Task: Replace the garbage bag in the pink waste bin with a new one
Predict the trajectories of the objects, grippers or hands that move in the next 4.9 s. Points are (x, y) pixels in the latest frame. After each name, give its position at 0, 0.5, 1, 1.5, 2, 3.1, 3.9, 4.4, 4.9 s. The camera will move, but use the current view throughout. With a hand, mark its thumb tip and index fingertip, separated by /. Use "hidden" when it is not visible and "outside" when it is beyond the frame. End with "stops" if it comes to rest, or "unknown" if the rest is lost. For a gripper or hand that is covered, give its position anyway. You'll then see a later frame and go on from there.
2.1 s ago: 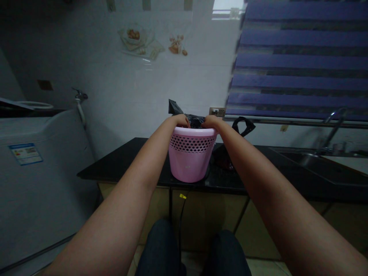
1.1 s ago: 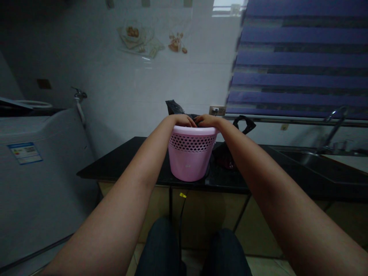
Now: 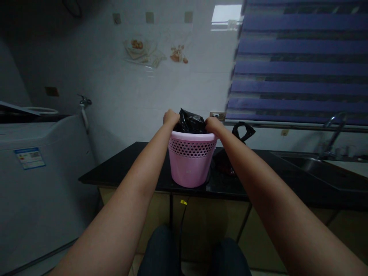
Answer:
right hand: (207, 127)/(205, 126) (207, 125)/(207, 122) (202, 124)/(202, 120) (208, 124)/(206, 123) (210, 122)/(210, 121) (196, 122)/(203, 118) (203, 122)/(204, 120) (209, 122)/(208, 119) (211, 122)/(211, 117)

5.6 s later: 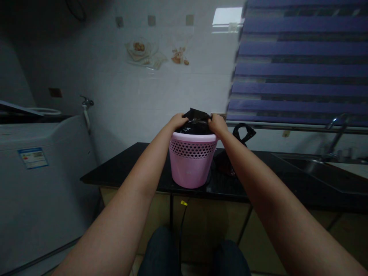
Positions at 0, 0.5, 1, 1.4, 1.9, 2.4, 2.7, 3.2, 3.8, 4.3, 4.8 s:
left hand: (188, 120)/(189, 120) (185, 121)/(187, 119) (182, 117)/(182, 115) (181, 111)/(180, 110) (184, 111)/(184, 111) (183, 118)/(183, 116) (184, 123)/(186, 120) (181, 131)/(183, 124) (177, 134)/(178, 131) (174, 137)/(177, 134) (172, 140)/(176, 137)
right hand: (210, 119)/(210, 119) (212, 121)/(212, 118) (214, 121)/(213, 118) (215, 118)/(214, 114) (212, 118)/(212, 116) (216, 126)/(215, 124) (218, 130)/(217, 129) (221, 133)/(220, 132) (222, 138)/(222, 137) (223, 139)/(222, 138) (223, 140)/(221, 141)

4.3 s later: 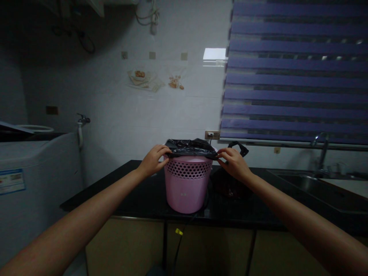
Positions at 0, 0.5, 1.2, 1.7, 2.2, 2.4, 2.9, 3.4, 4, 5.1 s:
left hand: (168, 157)/(172, 154) (167, 159)/(171, 157) (166, 164)/(171, 163) (166, 165)/(171, 163) (165, 166)/(169, 164) (163, 165)/(168, 161) (162, 146)/(161, 147) (164, 147)/(161, 148) (160, 147)/(159, 147) (161, 145)/(161, 150)
right hand: (218, 158)/(217, 157) (217, 160)/(216, 160) (218, 163)/(216, 164) (219, 164)/(218, 165) (220, 165)/(218, 163) (221, 164)/(219, 162) (212, 145)/(215, 152) (214, 148)/(216, 151) (218, 150)/(219, 149) (218, 148)/(219, 152)

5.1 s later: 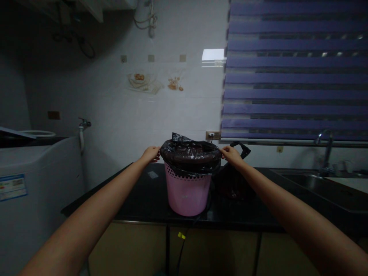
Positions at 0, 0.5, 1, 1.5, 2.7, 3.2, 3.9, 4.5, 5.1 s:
left hand: (161, 147)/(162, 152) (161, 146)/(162, 153) (163, 148)/(162, 150) (162, 152)/(161, 153) (163, 156)/(162, 156) (159, 147)/(161, 151) (163, 147)/(163, 149) (163, 149)/(163, 151) (165, 150)/(164, 151)
right hand: (219, 149)/(221, 153) (219, 150)/(220, 155) (219, 150)/(220, 155) (220, 152)/(220, 157) (220, 155)/(220, 160) (218, 143)/(218, 148) (213, 145)/(215, 150) (215, 149)/(217, 152) (217, 151)/(218, 154)

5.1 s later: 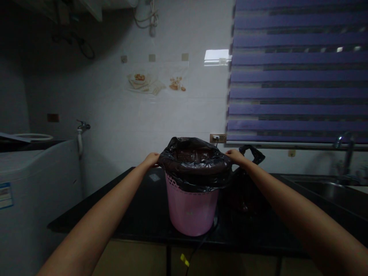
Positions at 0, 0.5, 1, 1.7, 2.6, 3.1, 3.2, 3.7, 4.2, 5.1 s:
right hand: (224, 157)/(226, 160) (222, 158)/(225, 162) (225, 161)/(225, 163) (226, 152)/(222, 154) (215, 141)/(215, 144) (211, 139)/(210, 141) (210, 138)/(209, 140) (205, 139)/(203, 140) (202, 144)/(199, 142) (207, 143)/(207, 145)

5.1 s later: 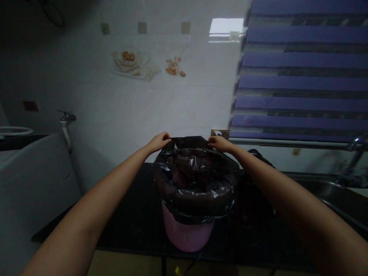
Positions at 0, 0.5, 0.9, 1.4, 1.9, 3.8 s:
left hand: (170, 140)/(170, 140) (171, 142)/(171, 138) (171, 145)/(169, 148) (169, 149)/(167, 152) (171, 150)/(167, 155) (168, 152)/(169, 154)
right hand: (209, 145)/(208, 146) (212, 144)/(210, 145) (212, 146)/(210, 148) (211, 149)/(210, 151) (212, 151)/(211, 154) (215, 155)/(214, 157)

